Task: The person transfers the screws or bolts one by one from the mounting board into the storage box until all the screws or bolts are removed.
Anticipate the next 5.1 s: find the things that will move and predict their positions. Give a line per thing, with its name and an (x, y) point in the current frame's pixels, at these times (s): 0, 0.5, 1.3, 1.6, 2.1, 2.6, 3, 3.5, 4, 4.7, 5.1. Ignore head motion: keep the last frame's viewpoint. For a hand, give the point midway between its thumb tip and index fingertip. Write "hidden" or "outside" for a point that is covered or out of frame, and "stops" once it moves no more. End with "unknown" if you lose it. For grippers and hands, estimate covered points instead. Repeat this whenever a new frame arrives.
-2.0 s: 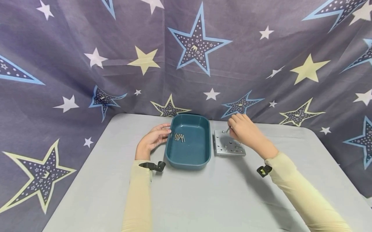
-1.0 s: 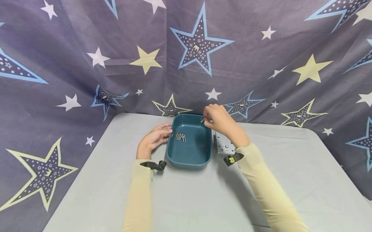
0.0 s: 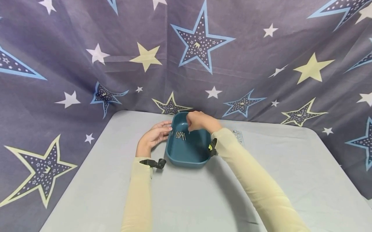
silver screw: (189, 131) (189, 136) (188, 139) stops
right hand: (187, 128) (185, 132) (185, 134) (185, 132) (183, 131) (182, 130) (181, 130) (181, 130) stops

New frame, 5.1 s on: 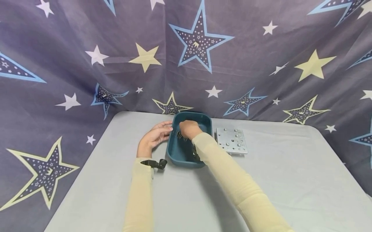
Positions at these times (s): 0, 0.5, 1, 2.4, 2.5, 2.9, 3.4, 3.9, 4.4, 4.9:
right hand: (180, 132) (181, 132) (183, 125) (236, 128) (237, 129) stops

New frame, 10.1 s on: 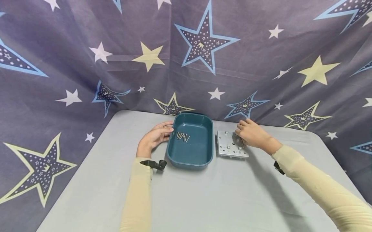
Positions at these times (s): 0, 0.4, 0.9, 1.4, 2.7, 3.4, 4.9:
silver screw: hidden hidden hidden hidden (242, 135) (241, 130) (201, 115)
right hand: (236, 134) (237, 135) (235, 134) (235, 132) (237, 134) (237, 129) (199, 113)

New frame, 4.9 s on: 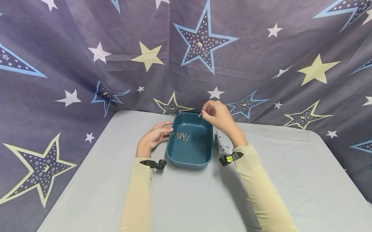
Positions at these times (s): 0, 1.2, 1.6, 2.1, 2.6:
silver screw: (201, 115) (191, 137) (193, 137) (191, 138) (189, 138)
right hand: (199, 112) (188, 132) (191, 133) (190, 134) (187, 135)

